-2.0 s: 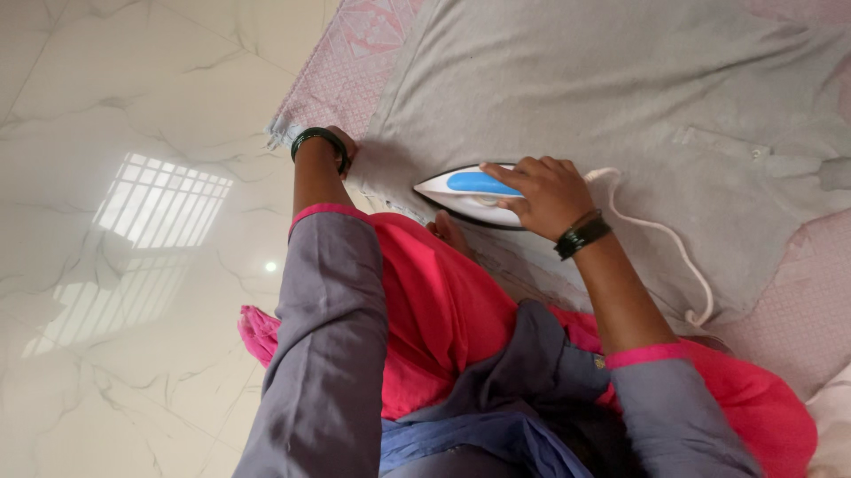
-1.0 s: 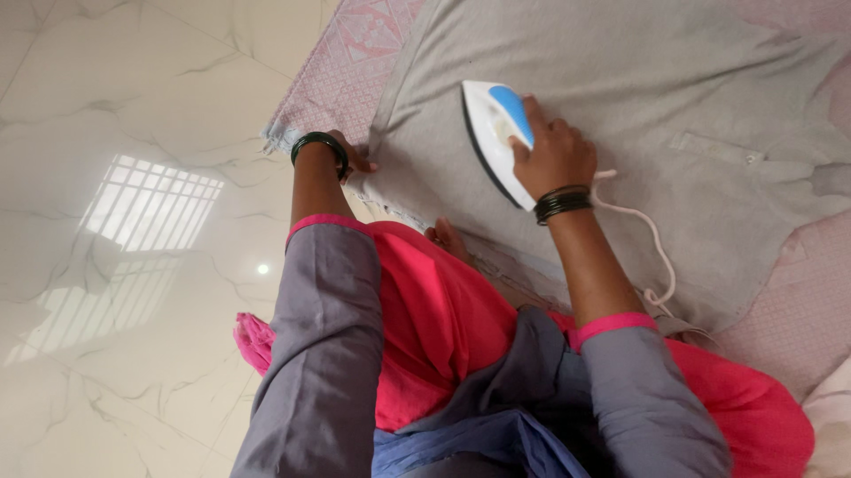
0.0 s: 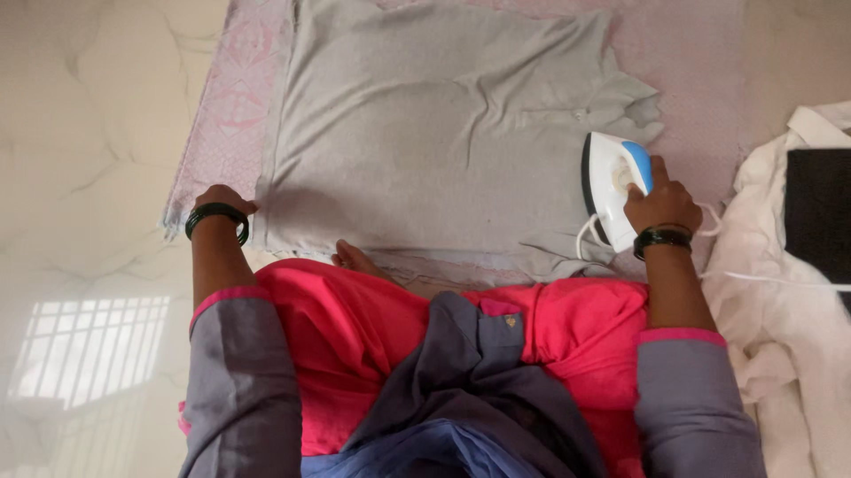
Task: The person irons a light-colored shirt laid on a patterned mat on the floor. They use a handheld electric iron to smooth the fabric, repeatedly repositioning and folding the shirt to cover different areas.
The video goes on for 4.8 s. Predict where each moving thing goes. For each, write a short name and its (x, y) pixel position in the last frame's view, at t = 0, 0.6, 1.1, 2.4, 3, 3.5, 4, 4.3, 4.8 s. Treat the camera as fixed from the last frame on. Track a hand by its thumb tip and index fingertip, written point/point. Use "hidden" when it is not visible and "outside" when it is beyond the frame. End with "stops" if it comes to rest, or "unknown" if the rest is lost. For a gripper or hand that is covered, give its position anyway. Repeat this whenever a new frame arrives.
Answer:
white and blue electric iron: (616, 189) (643, 179) (631, 136) (593, 116) (638, 131) (535, 110) (651, 153) (647, 188) (539, 191)
left hand: (260, 208)/(237, 212) (429, 234)/(412, 217) (453, 250)/(440, 231) (451, 242)/(439, 226) (451, 242)/(437, 227) (450, 243)/(437, 226) (451, 245)/(436, 230) (451, 254)/(439, 236) (454, 266)/(444, 246)
right hand: (627, 189)/(652, 159) (645, 184)/(699, 162) (620, 157)/(652, 121) (585, 138)/(616, 102) (628, 142)/(662, 116) (540, 136)/(555, 101) (642, 154)/(681, 134) (645, 188)/(684, 170) (555, 218)/(561, 190)

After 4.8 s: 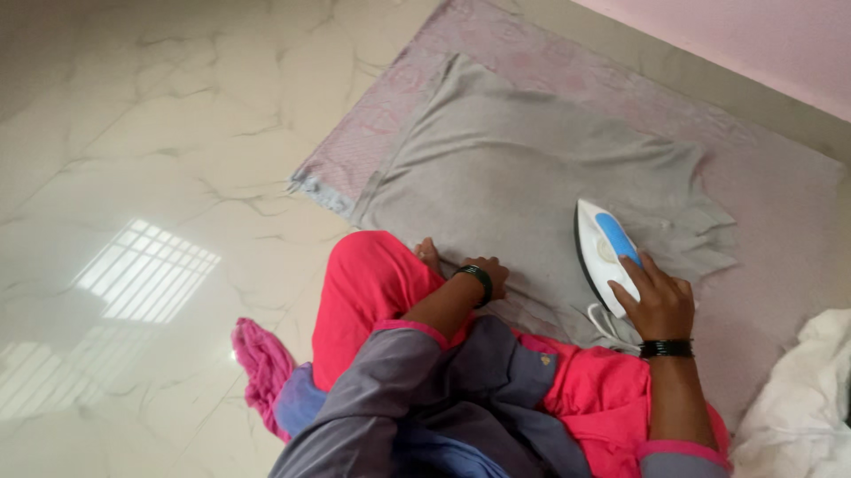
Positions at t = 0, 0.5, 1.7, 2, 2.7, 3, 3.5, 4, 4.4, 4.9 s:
white and blue electric iron: (609, 255) (622, 260) (687, 248) (695, 254) (660, 251) (616, 263) (646, 263) (745, 322) (764, 343) (764, 343)
light gray polo shirt: (532, 199) (532, 199) (532, 199) (532, 199) (532, 199) (532, 199) (532, 199) (532, 199) (522, 202) (544, 216)
left hand: (505, 298)/(501, 279) (485, 201)/(443, 164) (577, 344)/(605, 332) (594, 343)/(605, 335) (599, 347)/(590, 349) (513, 318)/(517, 296) (499, 288)/(507, 273) (491, 280)/(495, 270) (472, 273)/(466, 268) (477, 248)/(476, 241)
right hand: (615, 283)/(630, 259) (632, 278)/(653, 260) (696, 279)/(731, 266) (700, 279)/(736, 265) (662, 267)/(685, 249) (628, 270)/(644, 247) (660, 275)/(681, 270) (757, 327)/(790, 334) (643, 310)/(667, 311) (703, 313)/(710, 297)

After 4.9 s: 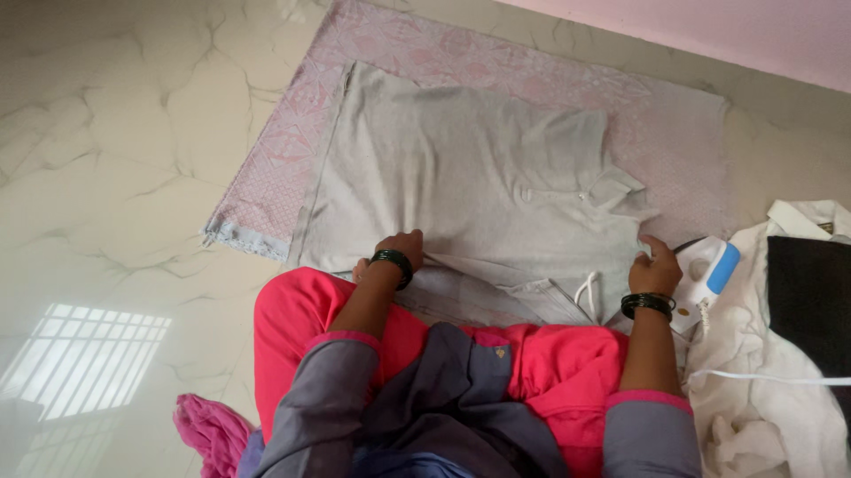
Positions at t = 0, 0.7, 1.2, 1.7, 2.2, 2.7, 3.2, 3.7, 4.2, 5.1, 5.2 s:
white and blue electric iron: (701, 276) (701, 276) (710, 271) (689, 205) (564, 187) (523, 168) (416, 150) (398, 127) (382, 119) (366, 167) (369, 164)
light gray polo shirt: (465, 206) (483, 223) (484, 219) (476, 210) (461, 199) (446, 180) (459, 135) (452, 158) (429, 168) (473, 187) (474, 187)
left hand: (415, 252)/(413, 246) (430, 280)/(425, 273) (359, 206)/(337, 204) (332, 227)/(311, 222) (303, 233)/(274, 232) (327, 172)/(299, 179) (363, 111)/(359, 97) (337, 117)/(334, 101) (321, 162)/(322, 154) (338, 157)/(347, 143) (338, 158)/(347, 142)
right hand: (643, 256)/(645, 239) (648, 283)/(656, 288) (716, 290)/(753, 293) (689, 242)/(725, 230) (592, 211)/(607, 186) (562, 188)/(567, 164) (456, 183)/(446, 157) (437, 159)/(429, 130) (419, 136)/(413, 105) (392, 193)/(377, 167) (397, 190)/(383, 161)

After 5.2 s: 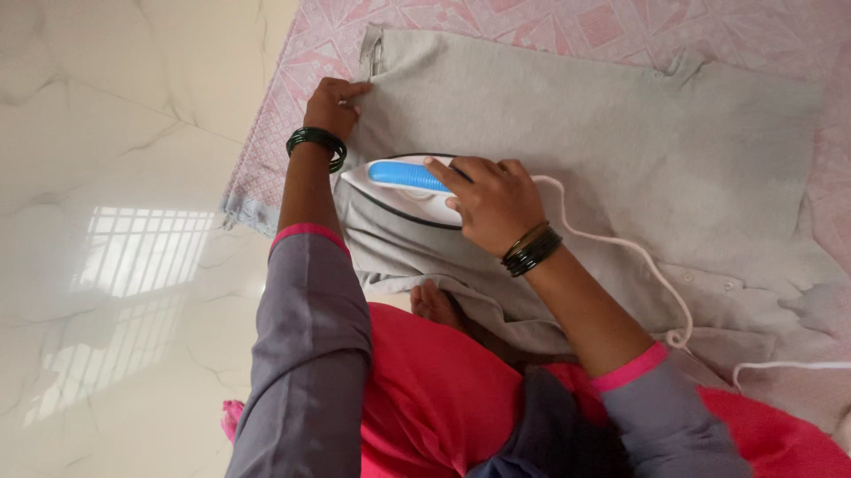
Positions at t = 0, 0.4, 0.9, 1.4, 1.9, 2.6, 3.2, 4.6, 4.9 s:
white and blue electric iron: (418, 190) (524, 116) (436, 87) (459, 131) (740, 158) (708, 237) (693, 192) outside outside
light gray polo shirt: (578, 206) (549, 209) stops
left hand: (357, 109)/(368, 83) (361, 66)/(339, 33) unknown
right hand: (453, 201)/(434, 160) (544, 140)/(556, 89) (473, 102)/(467, 48) (496, 148)/(488, 97) (807, 199)/(824, 155) (764, 274)/(795, 241) (724, 229)/(757, 187) outside (754, 244)/(796, 218)

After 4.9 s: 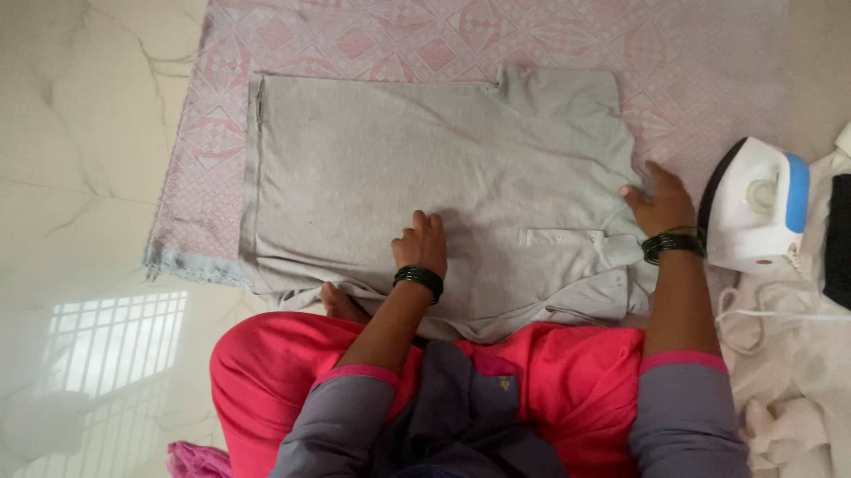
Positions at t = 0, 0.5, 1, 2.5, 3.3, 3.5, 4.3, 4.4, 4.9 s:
white and blue electric iron: (754, 206) (754, 206) (754, 206) (754, 206) (754, 206) (754, 206) (756, 196) (748, 199) (594, 170)
light gray polo shirt: (445, 199) (453, 206) (468, 206) (463, 244) (473, 245) (474, 235) (437, 234) stops
left hand: (432, 250)/(428, 230) (433, 248)/(430, 240) (284, 196)/(263, 193) (414, 201)/(393, 183) (449, 221)/(432, 201) (448, 221)/(432, 202) (476, 273)/(474, 237) (496, 299)/(507, 260) (522, 318)/(536, 303)
right hand: (628, 190)/(653, 162) (629, 196)/(653, 186) (640, 186)/(666, 186) (570, 161)/(578, 140) (527, 139)/(532, 127) (524, 135)/(521, 111) (750, 206)/(793, 207) (745, 204)/(782, 206) (613, 197)/(641, 156)

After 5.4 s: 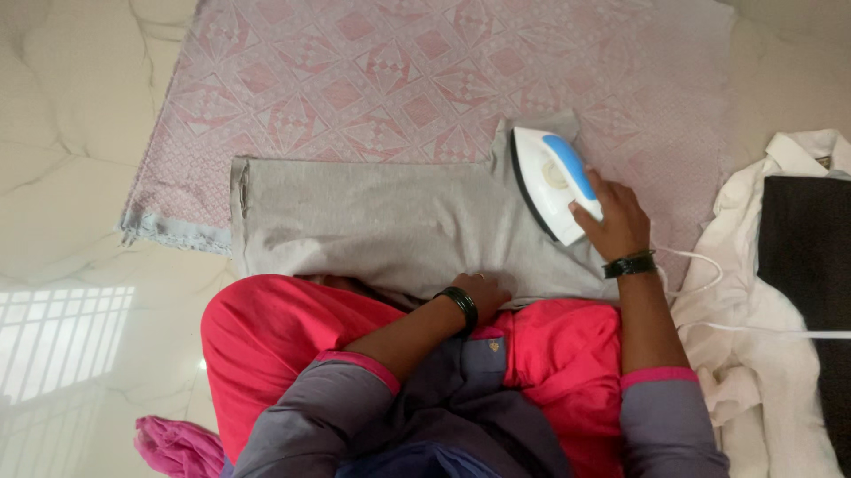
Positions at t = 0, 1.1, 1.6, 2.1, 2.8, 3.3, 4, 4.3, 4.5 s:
white and blue electric iron: (553, 181) (581, 169) (533, 164) (572, 195) (572, 208) (588, 163) (522, 173) (527, 151) (536, 183)
right hand: (572, 205)/(590, 168) (596, 209)/(623, 168) (558, 190)/(567, 146) (573, 223)/(610, 178) (572, 232)/(611, 186) (583, 184)/(626, 142) (530, 209)/(554, 158) (533, 184)/(559, 130) (544, 215)/(571, 160)

